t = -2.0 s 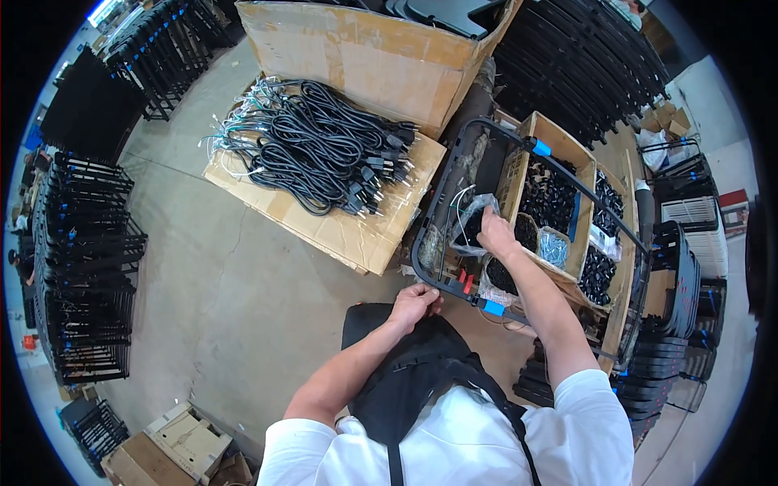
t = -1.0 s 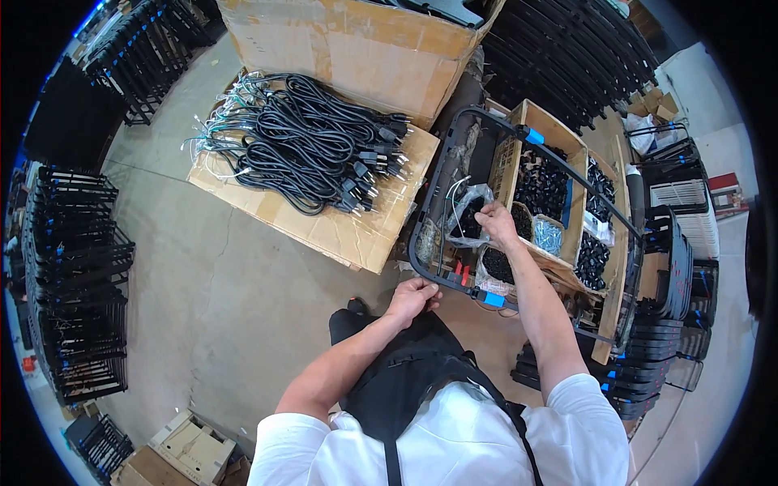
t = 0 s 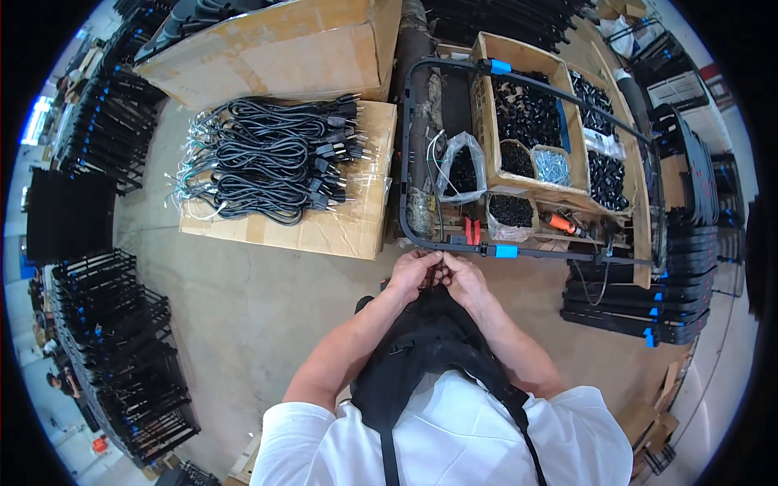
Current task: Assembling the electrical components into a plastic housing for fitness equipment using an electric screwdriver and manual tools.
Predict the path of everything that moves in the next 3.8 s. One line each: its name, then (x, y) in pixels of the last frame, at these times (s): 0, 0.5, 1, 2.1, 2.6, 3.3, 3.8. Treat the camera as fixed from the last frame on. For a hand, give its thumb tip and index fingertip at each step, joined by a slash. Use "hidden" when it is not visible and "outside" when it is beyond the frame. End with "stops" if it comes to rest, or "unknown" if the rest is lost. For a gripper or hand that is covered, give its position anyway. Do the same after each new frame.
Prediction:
red-handled pliers: (472, 228) (472, 228) (472, 228) (472, 228) (477, 224) (452, 287) (450, 284)
black power cord: (432, 275) (398, 279) (413, 274) (433, 261) (435, 271) (410, 290) (404, 283)
small black cord clip: (442, 261) (424, 254) (433, 254) (424, 260) (444, 260) (434, 256) (429, 252)
left hand: (437, 252)/(437, 258) (434, 263)/(436, 269) (440, 264)/(440, 263) (427, 269)/(431, 272) (439, 273)/(443, 276) (432, 261)/(439, 267) (428, 257)/(433, 264)
right hand: (446, 255)/(445, 257) (436, 262)/(434, 255) (442, 264)/(442, 256) (436, 271)/(433, 266) (473, 232)/(490, 221) (452, 303)/(463, 273) (452, 305)/(458, 269)

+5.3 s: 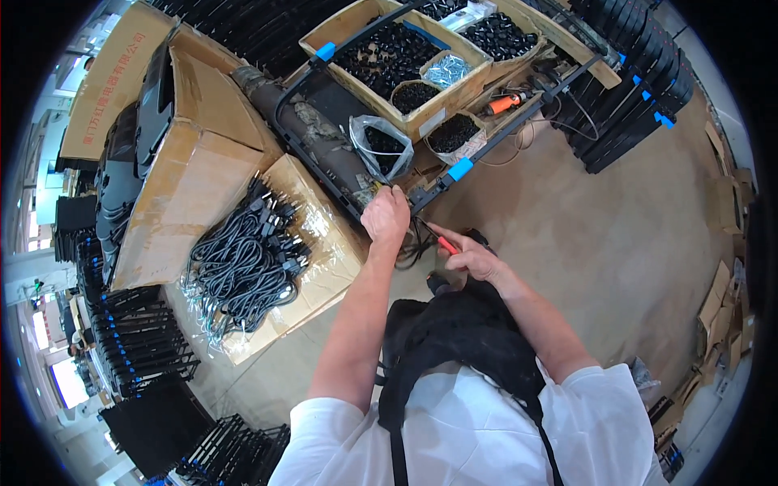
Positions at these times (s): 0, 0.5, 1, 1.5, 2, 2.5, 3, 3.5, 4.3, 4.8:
red-handled pliers: (444, 242) (443, 228) (449, 198) (445, 168) (433, 174) stops
black vented plastic housing: (154, 107) (154, 107) (154, 107) (161, 66) (153, 90) (269, 73) (315, 138) (315, 148) stops
orange power screwdriver: (503, 103) (503, 103) (503, 103) (503, 103) (503, 103) (503, 103) (503, 103) (503, 103) (501, 113) (525, 120)
left hand: (393, 188)/(388, 200) (393, 179)/(390, 193) (385, 190)/(382, 201) (153, 137)/(135, 149) (162, 108)/(129, 124) (318, 106)/(247, 118) (376, 166)/(326, 179) (371, 176)/(321, 185) (457, 159)/(463, 147) (461, 155)/(463, 157)
right hand: (451, 264)/(430, 227) (463, 253)/(454, 239) (456, 217)/(452, 213) (426, 198)/(429, 196) (512, 181)/(510, 184) (405, 95)/(399, 100) (355, 155)/(350, 158) (474, 113)/(461, 121) (488, 118)/(489, 125) (518, 121)/(513, 122)

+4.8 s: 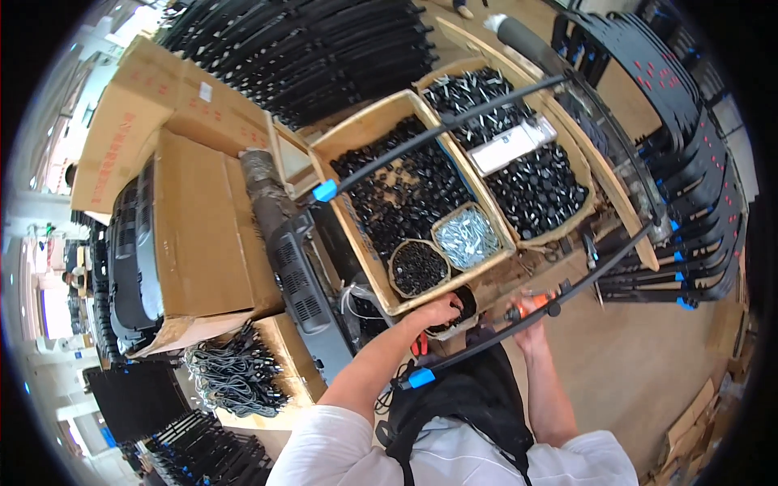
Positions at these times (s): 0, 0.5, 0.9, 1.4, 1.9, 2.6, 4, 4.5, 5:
orange power screwdriver: (532, 305) (558, 387) (571, 363) (512, 316) (457, 357) (419, 368) (293, 301) (294, 305) (292, 316)
handful of small black screws: (453, 306) (454, 306) (449, 314) (408, 333) (399, 355) (381, 366) hidden hidden hidden
left hand: (457, 312)/(460, 309) (464, 294)/(463, 303) (458, 301)/(467, 302) (402, 313)/(410, 307) (370, 342)/(383, 340) (353, 350)/(368, 345) (347, 369)/(336, 363) stops
right hand: (527, 299)/(524, 291) (540, 385)/(560, 359) (542, 368)/(566, 330) (484, 332)/(486, 295) (434, 371)/(417, 347) (397, 380)/(383, 359) (282, 330)/(268, 306) (284, 333)/(269, 309) (287, 339)/(274, 327)

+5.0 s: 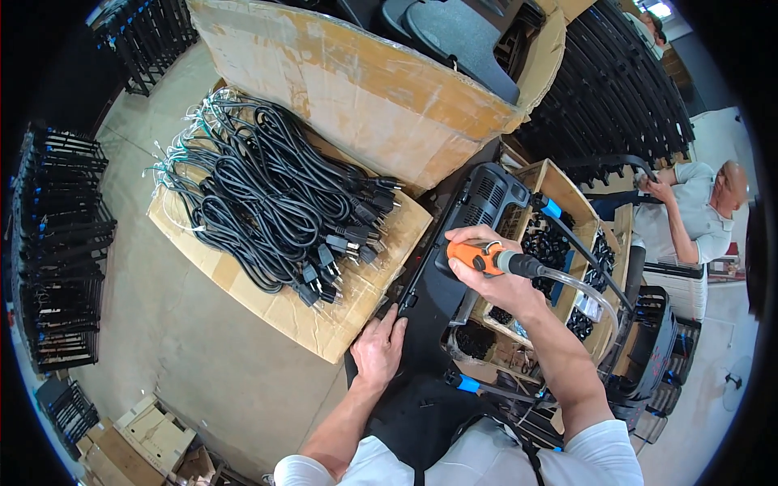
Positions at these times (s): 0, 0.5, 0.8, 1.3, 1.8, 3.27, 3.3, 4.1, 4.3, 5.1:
orange power screwdriver: (481, 256) (498, 265) (473, 325) (523, 389) (499, 394) (481, 409) (480, 408) (481, 384) (467, 390) (470, 387)
handful of small black screws: hidden hidden hidden (415, 376) (411, 369) hidden hidden hidden hidden (393, 376)
left hand: (401, 323)/(393, 307) (399, 323)/(395, 311) (376, 334)/(383, 342) (419, 358)/(425, 348) (404, 344)/(418, 347) (388, 334)/(377, 310) (388, 334)/(377, 309) (431, 347)/(436, 329) (426, 344)/(429, 338) (398, 356)/(409, 356)
right hand: (453, 265)/(456, 241) (470, 276)/(480, 240) (455, 342)/(459, 309) (498, 395)/(505, 368) (472, 401)/(480, 373) (459, 410)/(469, 387) (458, 410)/(468, 386) (458, 400)/(457, 374) (451, 404)/(446, 381) (450, 400)/(448, 379)

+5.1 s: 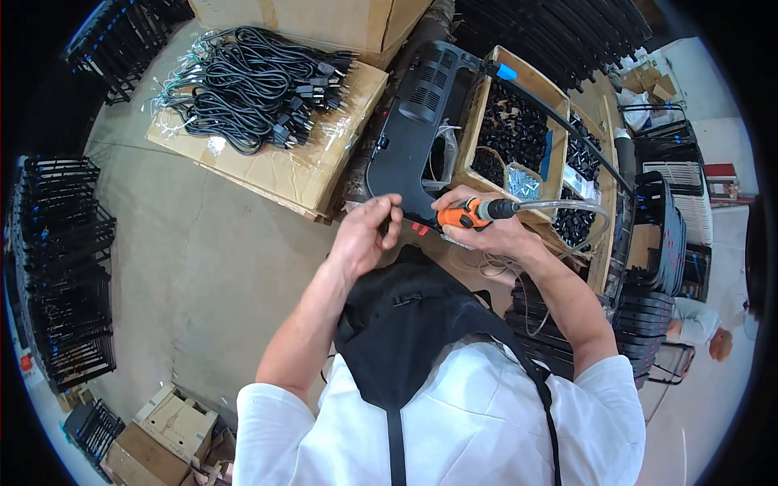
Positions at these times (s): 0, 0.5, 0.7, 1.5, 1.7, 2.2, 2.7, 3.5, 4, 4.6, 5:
orange power screwdriver: (468, 215) (493, 229) (484, 230) (469, 249) (460, 236) (437, 217) (433, 215) (435, 166) (408, 158) (391, 155) (471, 180)
handful of small black screws: (385, 226) (403, 255) (405, 253) (405, 248) (405, 242) (392, 253) (387, 251) (391, 203) (387, 236) (385, 198) (383, 170)
left hand: (386, 198)/(398, 200) (405, 230)/(417, 230) (408, 231)/(419, 237) (398, 218)/(409, 223) (397, 216)/(410, 222) (388, 228)/(402, 236) (390, 223)/(402, 230) (381, 178)/(398, 185) (390, 212)/(403, 216) (362, 197)/(374, 200) (395, 144)/(405, 153)
right hand: (450, 233)/(443, 212) (465, 238)/(468, 203) (458, 240)/(459, 203) (440, 254)/(443, 220) (433, 242)/(436, 208) (415, 228)/(411, 202) (411, 228)/(407, 202) (408, 176)/(413, 143) (383, 167)/(384, 143) (371, 160)/(376, 128) (447, 178)/(463, 146)

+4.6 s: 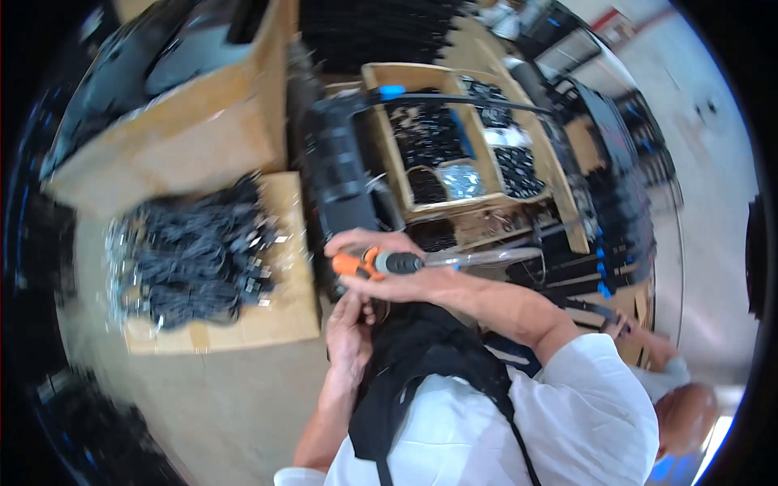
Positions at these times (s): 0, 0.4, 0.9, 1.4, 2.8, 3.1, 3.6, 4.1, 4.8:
orange power screwdriver: (363, 264) (444, 248) (482, 155) (416, 53) (406, 55) (403, 54) (369, 56) (359, 61) (383, 68)
handful of small black screws: (370, 282) (354, 261) (406, 192) (403, 155) (372, 123) (369, 123) (385, 138) (385, 156) (355, 138)
left hand: (352, 293)/(362, 289) (349, 231)/(362, 233) (390, 167)/(401, 167) (388, 139)/(400, 139) (352, 112)/(362, 109) (351, 110)/(360, 107) (370, 122)/(380, 118) (370, 140)/(378, 139) (331, 129)/(342, 125)
right hand: (351, 278)/(335, 247) (425, 261)/(421, 223) (461, 164)/(457, 135) (401, 62)/(396, 50) (389, 67)/(382, 52) (388, 68)/(380, 51) (356, 70)/(350, 55) (347, 78)/(343, 69) (365, 87)/(355, 68)

